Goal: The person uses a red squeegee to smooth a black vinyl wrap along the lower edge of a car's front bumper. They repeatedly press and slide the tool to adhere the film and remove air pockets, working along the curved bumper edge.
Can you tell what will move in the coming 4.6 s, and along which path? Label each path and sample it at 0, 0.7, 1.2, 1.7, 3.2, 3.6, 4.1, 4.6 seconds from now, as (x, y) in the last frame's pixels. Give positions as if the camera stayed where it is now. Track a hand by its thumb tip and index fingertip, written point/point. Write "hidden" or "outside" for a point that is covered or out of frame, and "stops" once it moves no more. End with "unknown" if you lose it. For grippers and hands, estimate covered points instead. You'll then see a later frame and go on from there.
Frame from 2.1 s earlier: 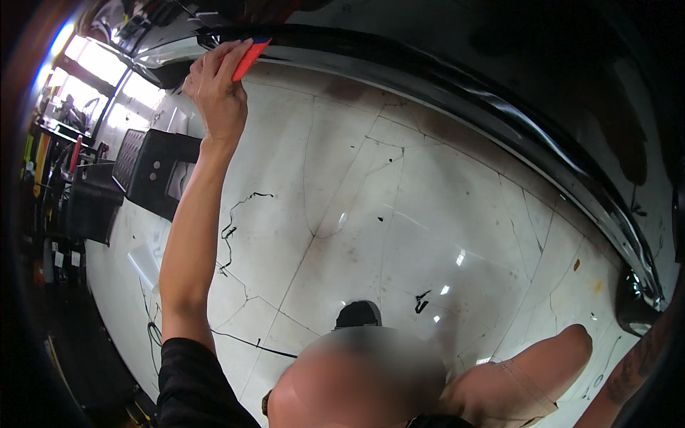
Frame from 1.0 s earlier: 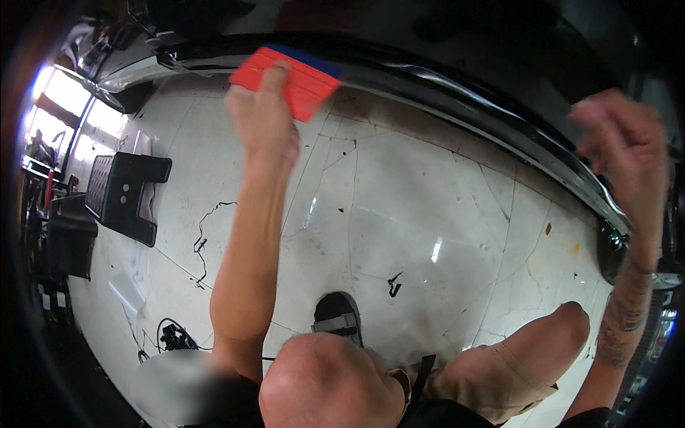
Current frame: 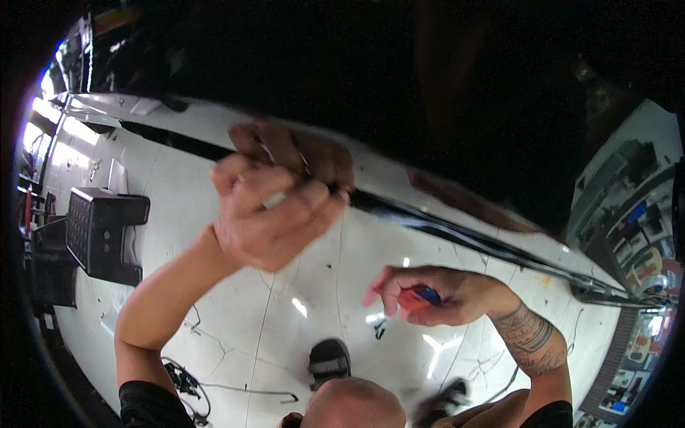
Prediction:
red squeegee with blue edge: (418, 297) (345, 271) (398, 249) (487, 230) (516, 225) (539, 235) (577, 243) (555, 261)
left hand: (324, 211)/(336, 197) (280, 158)/(286, 153) (465, 175)/(459, 166) (500, 185)/(495, 181) (478, 158)/(507, 151) (479, 186)/(527, 195) (570, 232)/(587, 238) (593, 251)/(600, 253)
right hand: (405, 325)/(391, 317) (352, 227)/(312, 228) (426, 235)/(417, 226) (513, 227)/(499, 221) (535, 229)/(521, 215) (555, 239)/(547, 227) (588, 250)/(582, 245) (563, 261)/(560, 255)

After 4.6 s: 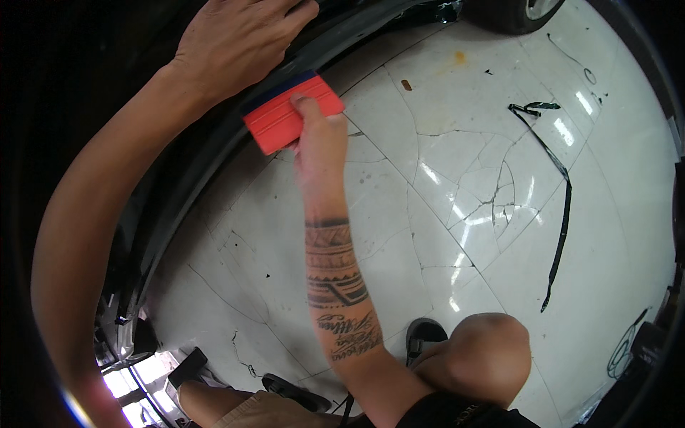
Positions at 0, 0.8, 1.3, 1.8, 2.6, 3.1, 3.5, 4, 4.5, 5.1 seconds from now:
red squeegee with blue edge: (291, 111) (408, 81) (354, 101) (342, 109) (330, 107) (268, 145) (278, 97) (344, 20) (305, 123) (304, 130)
left hand: (284, 33)/(296, 13) outside (293, 33)/(294, 19) (254, 73)/(258, 47) (277, 74)/(266, 77) (250, 54)/(256, 46) (243, 60)/(248, 50) (249, 64)/(256, 39) (345, 3)/outside (287, 29)/(308, 7)
right hand: (299, 94)/(290, 96) (416, 73)/(407, 41) (336, 85)/(329, 59) (317, 45)/(313, 57) (301, 58)/(296, 68) (265, 124)/(258, 135) (282, 78)/(273, 95) outside/(385, 2) (310, 104)/(303, 108) (301, 117)/(307, 112)

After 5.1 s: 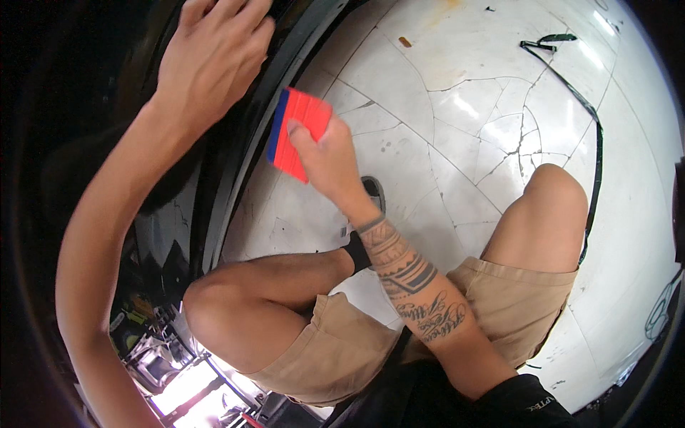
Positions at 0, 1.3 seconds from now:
red squeegee with blue edge: (299, 134) (269, 150)
left hand: (249, 53)/(256, 28) (219, 117)/(211, 115)
right hand: (292, 125)/(297, 116) (253, 154)/(237, 111)

